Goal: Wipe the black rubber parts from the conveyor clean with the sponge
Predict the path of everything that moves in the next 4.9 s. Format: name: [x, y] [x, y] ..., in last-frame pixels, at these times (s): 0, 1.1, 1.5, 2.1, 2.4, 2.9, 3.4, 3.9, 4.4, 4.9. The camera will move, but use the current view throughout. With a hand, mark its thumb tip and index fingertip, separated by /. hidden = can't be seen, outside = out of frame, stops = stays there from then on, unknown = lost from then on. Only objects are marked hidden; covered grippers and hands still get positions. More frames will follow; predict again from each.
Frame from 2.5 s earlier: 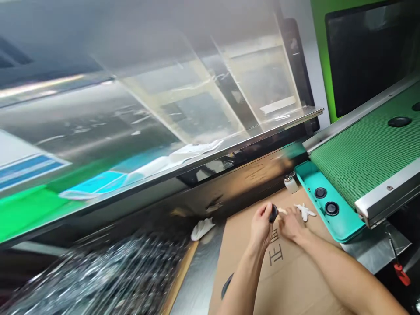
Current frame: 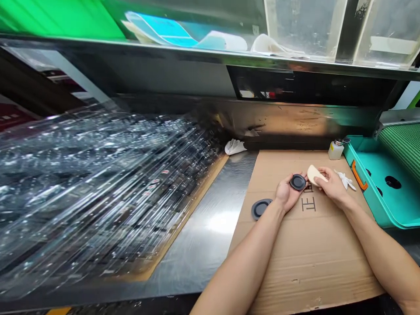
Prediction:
cream half-round sponge: [315, 175] [318, 175] [337, 188] [337, 188] [337, 188] [337, 188] [337, 188] [337, 188] [337, 188] [309, 181]
small white cloth: [346, 180] [346, 180] [332, 181] [306, 182] [308, 187] [298, 186] [298, 180] [317, 175] [333, 170] [341, 182]
round black rubber part: [298, 182] [301, 184] [292, 181] [300, 190] [304, 194] [299, 188] [297, 188] [301, 186] [297, 185] [293, 182]
left hand: [293, 173]/[300, 172] [296, 178]/[306, 173] [283, 174]/[293, 171] [288, 174]/[309, 183] [296, 175]/[308, 188] [291, 174]/[308, 176] [294, 176]/[310, 172] [298, 176]/[309, 175] [291, 177]/[303, 177] [289, 175]/[295, 171]
right hand: [315, 179]/[315, 171] [304, 181]/[305, 174] [330, 172]/[332, 176] [307, 183]/[306, 184] [308, 187]/[306, 188] [301, 189]/[297, 191] [299, 186]/[294, 186] [304, 185]/[301, 188] [333, 171]/[332, 173] [302, 189]/[300, 180]

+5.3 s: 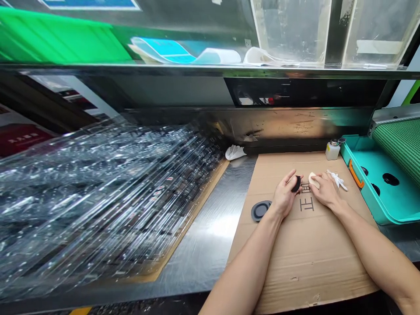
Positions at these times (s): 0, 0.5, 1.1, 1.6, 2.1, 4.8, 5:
cream half-round sponge: [313, 179] [312, 180] [310, 181] [317, 183] [321, 183] hidden [330, 174]
round black rubber part: [296, 184] [307, 188] [306, 195] [260, 204] [267, 209] [256, 214] [256, 214]
round black rubber part: hidden hidden hidden hidden hidden [323, 179] [300, 180]
left hand: [297, 177]/[295, 169] [319, 197]/[304, 168] [316, 200]/[313, 188] [270, 208]/[269, 186] [274, 221]/[277, 199] [320, 174]/[324, 172] [296, 175]/[306, 172]

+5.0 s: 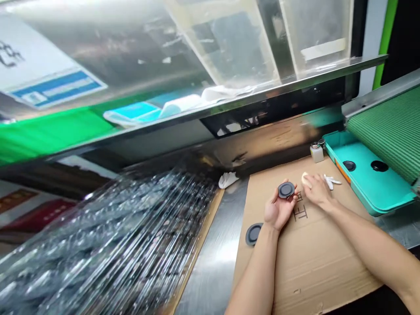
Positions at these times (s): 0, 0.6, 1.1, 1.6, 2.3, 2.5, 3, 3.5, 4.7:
cream half-round sponge: [306, 179] [290, 182] [284, 192] [292, 179] [291, 195] [295, 193] [300, 190] [292, 186] [315, 183]
small white cloth: [331, 181] [331, 181] [331, 181] [331, 181] [331, 181] [331, 181] [331, 181] [331, 181] [286, 192]
right hand: [305, 184]/[304, 179] [291, 191]/[288, 184] [283, 205]/[278, 197] [289, 194]/[287, 189] [292, 198]/[287, 187] [295, 196]/[291, 189] [298, 190]/[296, 188] [293, 188]/[294, 187] [292, 190]/[291, 190]

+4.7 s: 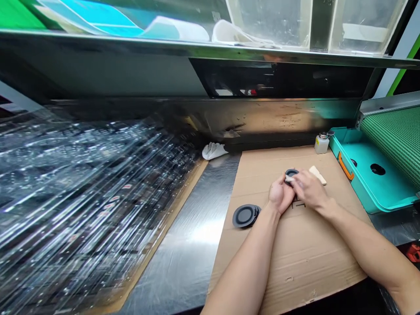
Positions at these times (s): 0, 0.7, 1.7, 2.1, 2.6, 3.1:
small white cloth: [289, 179] [321, 161] [326, 159] [324, 166] stops
round black rubber part: [291, 175] [293, 178] [292, 182] [279, 186] [244, 217] [249, 212]
left hand: [284, 172]/[293, 167] [307, 183]/[286, 163] [293, 172]/[294, 178] [286, 190]/[271, 181] [246, 212]/[243, 205] [251, 211]/[247, 200]
right hand: [296, 177]/[293, 177] [322, 162]/[321, 163] [325, 160]/[324, 160] [325, 166]/[326, 165] stops

